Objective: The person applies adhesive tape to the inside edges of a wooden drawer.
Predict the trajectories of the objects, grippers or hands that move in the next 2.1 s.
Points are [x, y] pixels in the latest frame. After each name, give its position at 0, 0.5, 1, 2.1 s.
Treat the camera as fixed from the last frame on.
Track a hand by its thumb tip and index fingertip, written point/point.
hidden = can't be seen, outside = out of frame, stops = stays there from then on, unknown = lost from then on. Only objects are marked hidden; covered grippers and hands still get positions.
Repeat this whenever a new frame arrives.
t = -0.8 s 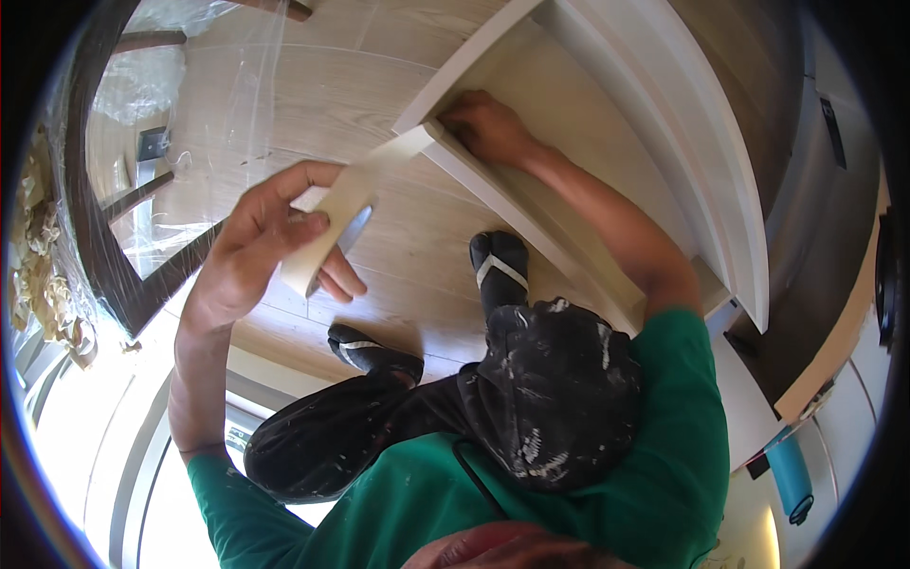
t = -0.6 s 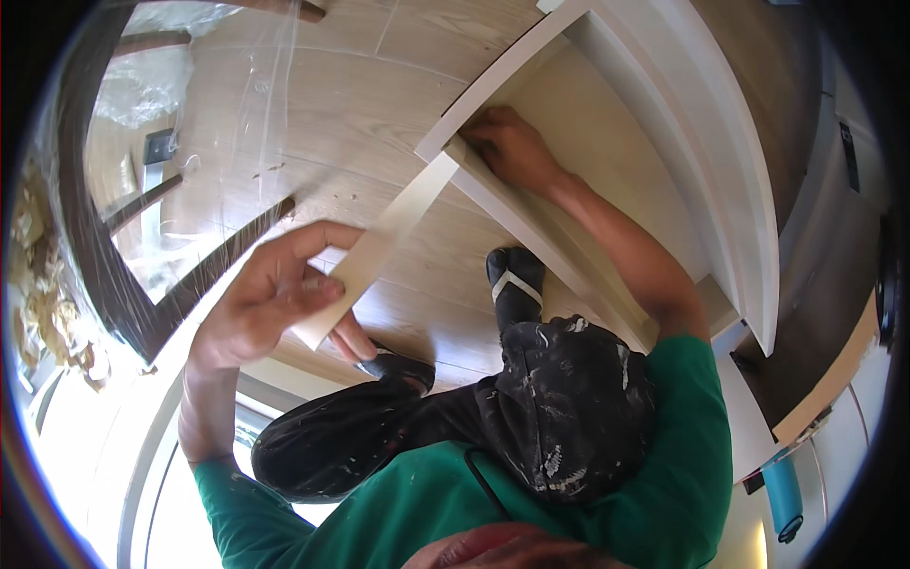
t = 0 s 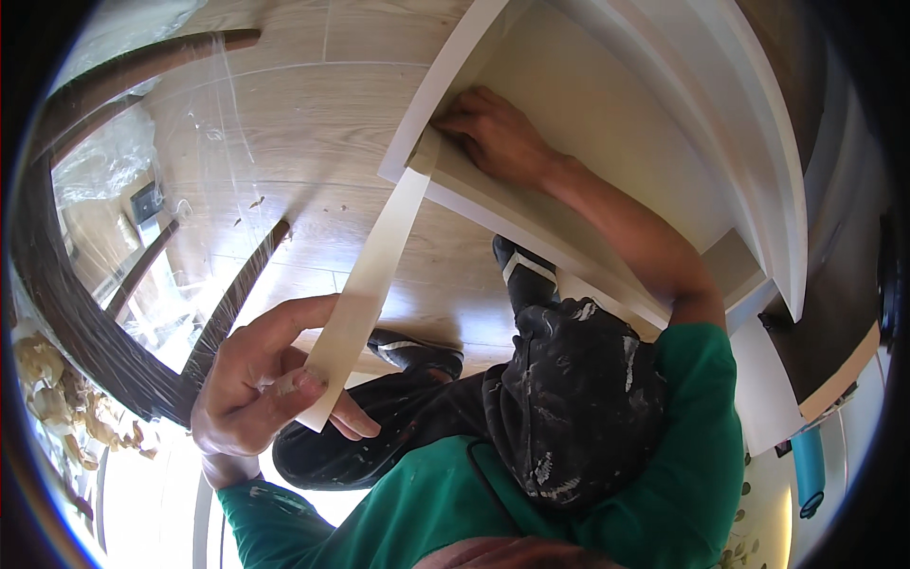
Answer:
roll of beige masking tape: [336, 363] [400, 377] [338, 380] [336, 377]
left hand: [316, 380]/[349, 303] [367, 404]/[399, 306] [320, 396]/[351, 326] [315, 397]/[347, 316]

